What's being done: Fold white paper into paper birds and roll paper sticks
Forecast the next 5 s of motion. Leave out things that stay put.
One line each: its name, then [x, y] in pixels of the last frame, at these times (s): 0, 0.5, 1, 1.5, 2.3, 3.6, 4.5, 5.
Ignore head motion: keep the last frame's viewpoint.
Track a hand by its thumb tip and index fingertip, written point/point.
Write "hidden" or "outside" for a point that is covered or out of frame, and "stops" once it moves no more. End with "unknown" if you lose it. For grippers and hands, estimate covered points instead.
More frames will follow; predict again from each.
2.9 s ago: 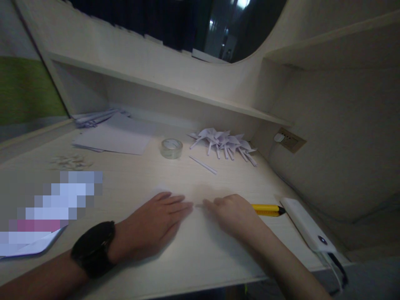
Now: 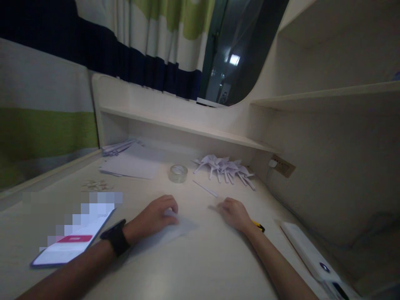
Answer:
white paper square: [175, 227] [194, 227] [187, 212] [193, 195] [176, 183] [184, 194] hidden hidden
yellow utility knife: [256, 225] [246, 222] stops
small white pin: hidden hidden hidden hidden hidden hidden [108, 185] [121, 179]
left hand: [177, 219]/[175, 216] [186, 224]/[187, 236] [179, 230]/[185, 230] [190, 188]/[193, 182] [175, 184]/[176, 182] [179, 197]/[183, 190] unknown
right hand: [220, 207]/[218, 209] [193, 211]/[187, 206] [196, 202]/[198, 206] [207, 190]/[205, 189] [203, 234]/[194, 228] [209, 189]/[212, 185] [119, 186]/[110, 186] [128, 185]/[122, 182]

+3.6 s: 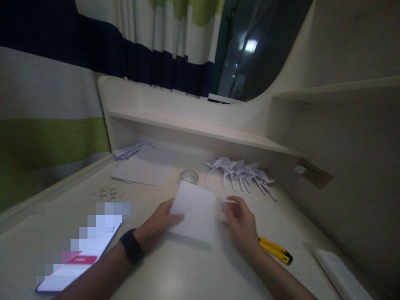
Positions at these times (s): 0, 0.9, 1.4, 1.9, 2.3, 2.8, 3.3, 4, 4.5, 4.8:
white paper square: [194, 212] hidden hidden [196, 234] [202, 214] [198, 206] [200, 215] [193, 239] [199, 244] [205, 261]
small white pin: hidden [118, 194] [130, 188] [210, 212] [224, 223] [225, 214] hidden hidden hidden hidden
right hand: [224, 206]/[226, 200] [128, 195]/[120, 195] [137, 195]/[131, 192] [212, 217]/[208, 209] [224, 230]/[221, 222] [228, 216]/[225, 210] [218, 222]/[220, 214] [220, 226]/[217, 221] [224, 225]/[216, 219] [217, 227]/[213, 222]

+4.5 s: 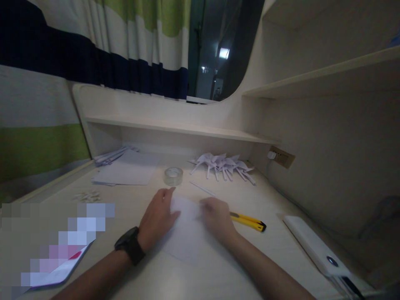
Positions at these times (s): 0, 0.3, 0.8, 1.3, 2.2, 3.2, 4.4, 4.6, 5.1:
white paper square: [183, 227] [189, 239] [182, 242] [183, 244] [189, 243] [189, 245] [185, 248] stops
left hand: [176, 210]/[176, 192] [193, 225]/[192, 219] [190, 217]/[191, 220] [187, 220]/[191, 219] [193, 232]/[192, 236] [197, 224]/[198, 225] [195, 214]/[191, 220] [194, 214]/[190, 222] [196, 216]/[191, 227]
right hand: [205, 208]/[198, 203] [199, 209]/[196, 206] [197, 207]/[196, 206] [203, 200]/[204, 199] [204, 214]/[200, 208] [204, 207]/[201, 202] [202, 216]/[196, 216] [202, 216]/[196, 216] [199, 220]/[198, 221]

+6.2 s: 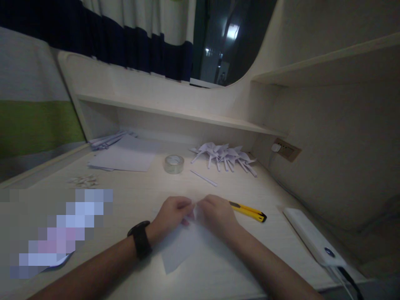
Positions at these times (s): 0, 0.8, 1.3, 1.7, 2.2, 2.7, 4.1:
white paper square: [184, 236] [181, 239] [178, 238] [177, 239] [176, 239] stops
left hand: [197, 205]/[192, 217] [196, 213]/[195, 223] [191, 211]/[192, 221] [191, 212]/[191, 219] [190, 213]/[193, 216] [191, 213]/[191, 219] [193, 216]/[192, 221]

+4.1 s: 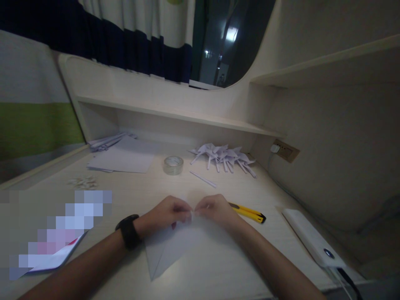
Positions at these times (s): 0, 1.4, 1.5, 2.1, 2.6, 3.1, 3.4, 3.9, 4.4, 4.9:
white paper square: [173, 238] [176, 229] [176, 229] [176, 232] [177, 233] [178, 236] [179, 234] [179, 238] [183, 241] [179, 242]
left hand: [192, 217]/[191, 222] [160, 219]/[160, 207] [159, 218]/[158, 209] [168, 217]/[172, 198] [172, 216]/[175, 191] [172, 216]/[177, 196] [164, 219]/[166, 205] [156, 223]/[164, 205] [166, 229]/[171, 224] [172, 226]/[172, 222]
right hand: [196, 213]/[195, 213] [195, 219]/[194, 210] [195, 221]/[193, 212] [195, 223]/[194, 213] [195, 222]/[194, 214] [195, 220]/[195, 213] [193, 216]/[194, 210] [191, 216]/[189, 212] [191, 216]/[188, 213] [190, 220]/[188, 215]

